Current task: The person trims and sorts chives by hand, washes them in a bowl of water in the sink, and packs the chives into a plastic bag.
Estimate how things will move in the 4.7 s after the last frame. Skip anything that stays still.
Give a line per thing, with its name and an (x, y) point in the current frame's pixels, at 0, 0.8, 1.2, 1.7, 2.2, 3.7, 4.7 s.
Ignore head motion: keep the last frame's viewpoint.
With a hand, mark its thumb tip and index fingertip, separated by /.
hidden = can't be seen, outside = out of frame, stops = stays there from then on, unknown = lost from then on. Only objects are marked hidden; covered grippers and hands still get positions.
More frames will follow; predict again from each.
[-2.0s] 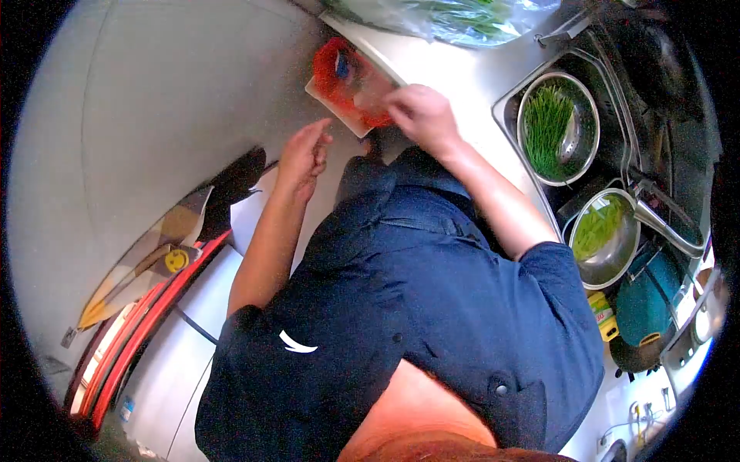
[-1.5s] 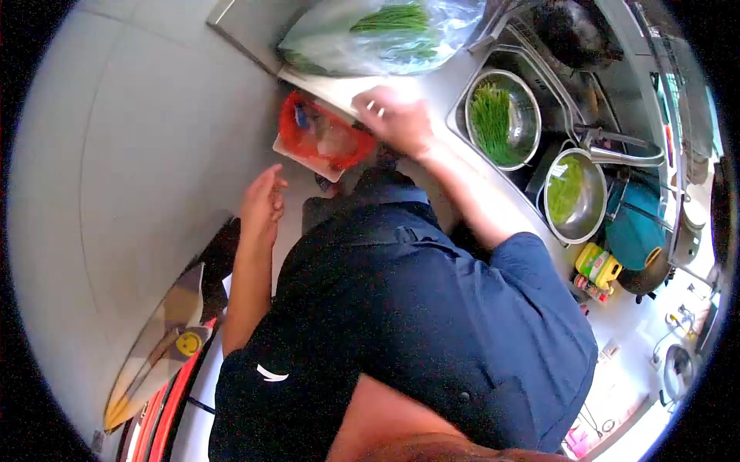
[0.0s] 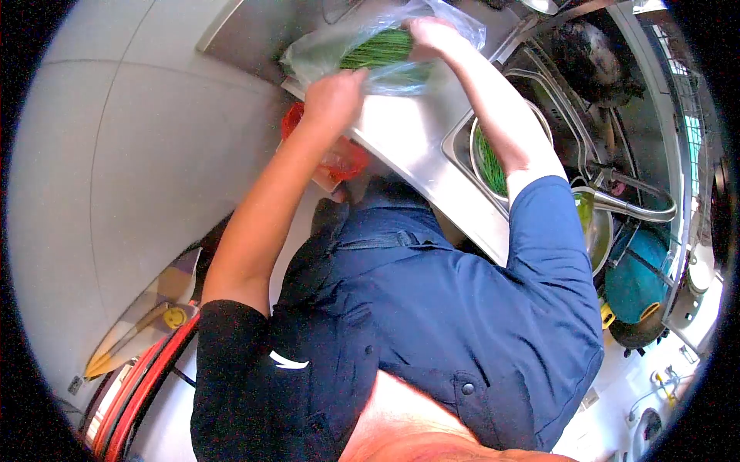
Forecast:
clear plastic bag of chives: (384, 52) (379, 55) (373, 60) (366, 57) (369, 56) (376, 49) (368, 56)
bunch of green chives: (377, 50) (377, 50) (377, 50) (377, 50) (368, 31) (440, 46) (391, 2)
left hand: (358, 96)/(361, 72) (360, 97)/(358, 77) (361, 97)/(359, 80) (357, 97)/(354, 82) (362, 113)/(361, 102) (343, 105)/(351, 90) (267, 73)/(279, 74)
right hand: (418, 54)/(414, 37) (411, 42)/(412, 30) (406, 34)/(387, 15) (412, 22)/(405, 5) (391, 21)/(404, 14) (537, 86)/(523, 62) (484, 58)/(474, 38)

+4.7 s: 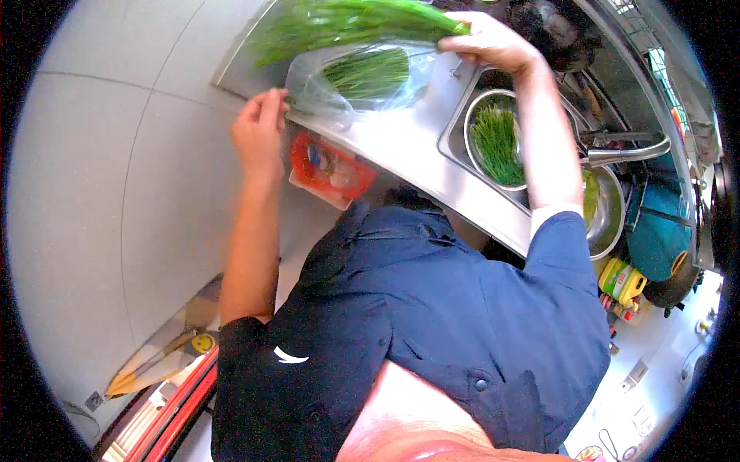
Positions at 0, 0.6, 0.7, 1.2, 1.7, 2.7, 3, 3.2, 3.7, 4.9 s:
bunch of green chives: (361, 23) (354, 65) (353, 64) (351, 63) (350, 63) (353, 46) (358, 59) (360, 46) (362, 43) (366, 47)
left hand: (274, 92)/(284, 93) (281, 175)/(286, 172) (279, 177)/(285, 175) (279, 180)/(284, 178) (280, 186)/(285, 183) (277, 188)/(283, 184) (279, 187)/(284, 184) (279, 184)/(284, 181) (308, 150)/(312, 148) (337, 138)/(343, 137)
right hand: (440, 46)/(431, 35) (397, 69)/(394, 49) (398, 69)/(398, 51) (395, 63)/(389, 40) (394, 65)/(396, 48) (388, 40)/(390, 26) (403, 58)/(401, 46) (403, 45)/(400, 33) (399, 47)/(398, 33) (404, 65)/(406, 43)

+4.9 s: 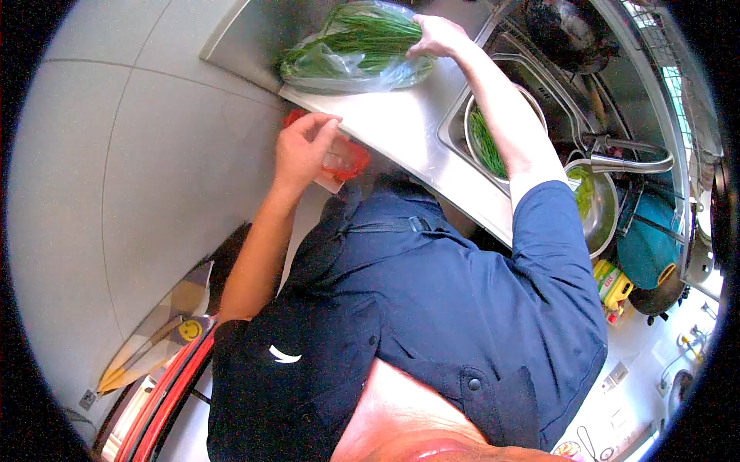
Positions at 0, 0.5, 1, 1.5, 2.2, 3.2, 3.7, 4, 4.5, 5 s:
bunch of green chives: (370, 27) (384, 7) (377, 53) (345, 118) (318, 125) (325, 128) (329, 132) (325, 132) (318, 130) (299, 135)
left hand: (334, 123)/(341, 122) (313, 115)/(319, 110) (401, 66)/(392, 21) (364, 104)/(369, 101) (307, 98)/(331, 86) (309, 90)/(332, 85) (307, 93)/(333, 87) (303, 93)/(324, 88) (309, 96)/(318, 92) (280, 102)/(290, 98)
right hand: (409, 48)/(413, 25) (434, 25)/(426, 13) (406, 80)/(387, 58) (388, 62)/(373, 37) (367, 95)/(360, 76) (345, 111)/(344, 101) (330, 121)/(326, 110) (331, 113)/(333, 107) (338, 103)/(337, 103) (343, 96)/(341, 96)

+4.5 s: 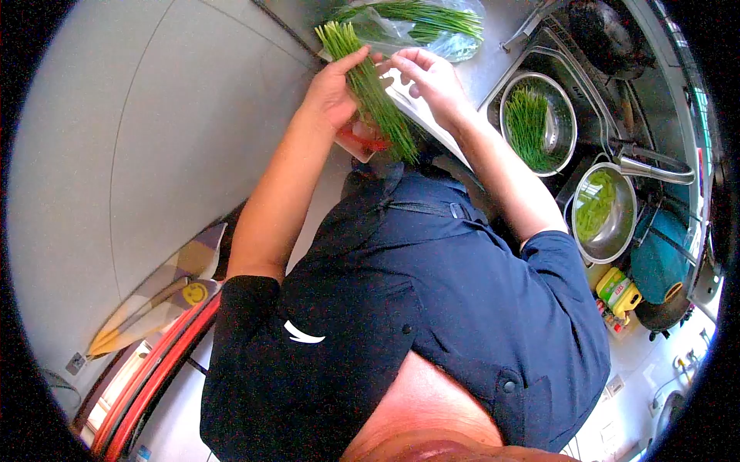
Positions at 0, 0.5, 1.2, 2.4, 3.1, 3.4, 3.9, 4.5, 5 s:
bunch of green chives: (368, 87) (346, 89) (307, 108) (318, 120) (289, 134) (286, 139) (282, 139) (379, 131) (486, 149)
left hand: (364, 50)/(371, 49) (331, 52)/(341, 51) (289, 76)/(299, 73) (301, 88)/(321, 83) (276, 117)/(287, 102) (272, 122)/(284, 107) (269, 124)/(281, 106) (394, 119)/(402, 107) (499, 129)/(507, 133)
right hand: (395, 60)/(392, 62) (402, 54)/(396, 55) (402, 61)/(397, 61) (332, 94)/(334, 90) (344, 100)/(346, 94) (353, 111)/(352, 102) (348, 110)/(349, 102) (384, 102)/(382, 92) (505, 123)/(490, 111)

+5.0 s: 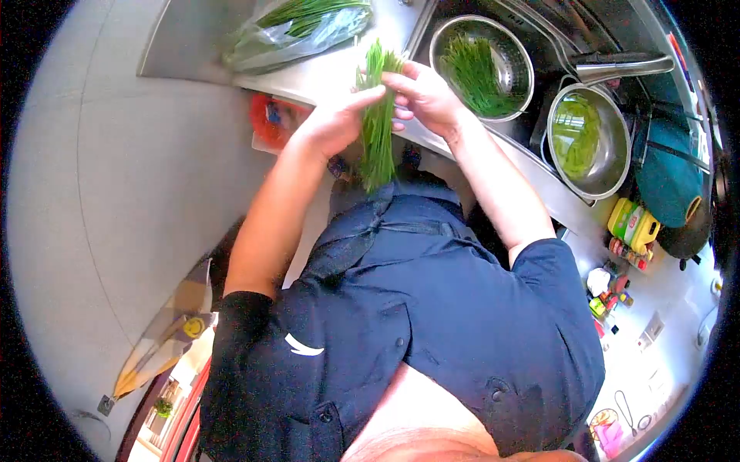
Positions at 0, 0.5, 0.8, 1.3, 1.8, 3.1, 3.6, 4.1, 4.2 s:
bunch of green chives: (378, 113) (390, 98) (387, 94) (376, 97) (365, 90) (359, 88) (357, 93) (361, 104) (362, 104)
left hand: (381, 87)/(400, 87) (395, 60)/(407, 57) (366, 50)/(396, 44) (353, 66)/(377, 53) (337, 72)/(365, 55) (341, 67)/(357, 58) (345, 76)/(360, 64) (341, 86)/(364, 66) (341, 85)/(364, 66)
right hand: (385, 77)/(370, 73) (423, 69)/(418, 62) (406, 87)/(416, 75) (398, 93)/(408, 80) (390, 100)/(396, 92) (379, 101)/(380, 95) (374, 114)/(378, 106) (384, 99)/(391, 93) (384, 99)/(391, 93)

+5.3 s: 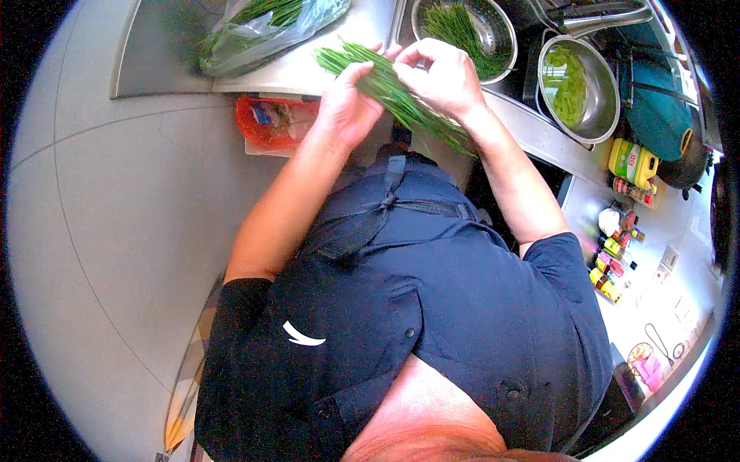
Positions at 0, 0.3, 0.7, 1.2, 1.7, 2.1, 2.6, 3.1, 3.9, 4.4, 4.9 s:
bunch of green chives: (388, 90) (389, 91) (393, 97) (393, 98) (389, 98) (389, 97) (377, 91) (288, 124) (221, 197) (262, 102) (350, 96)
left hand: (370, 63)/(382, 45) (373, 69)/(386, 48) (376, 72)/(390, 49) (377, 73)/(392, 52) (373, 73)/(387, 48) (372, 73)/(387, 48) (358, 57)/(372, 46) (265, 102)/(274, 88) (204, 184)/(208, 173) (273, 112)/(264, 94) (374, 85)/(372, 63)
right hand: (400, 65)/(405, 61) (396, 64)/(395, 55) (394, 68)/(391, 61) (396, 59)/(392, 60) (400, 52)/(396, 53) (390, 58)/(387, 59) (394, 53)/(393, 53) (369, 50)/(373, 49) (281, 133)/(275, 117) (256, 127)/(253, 94) (362, 54)/(344, 46)

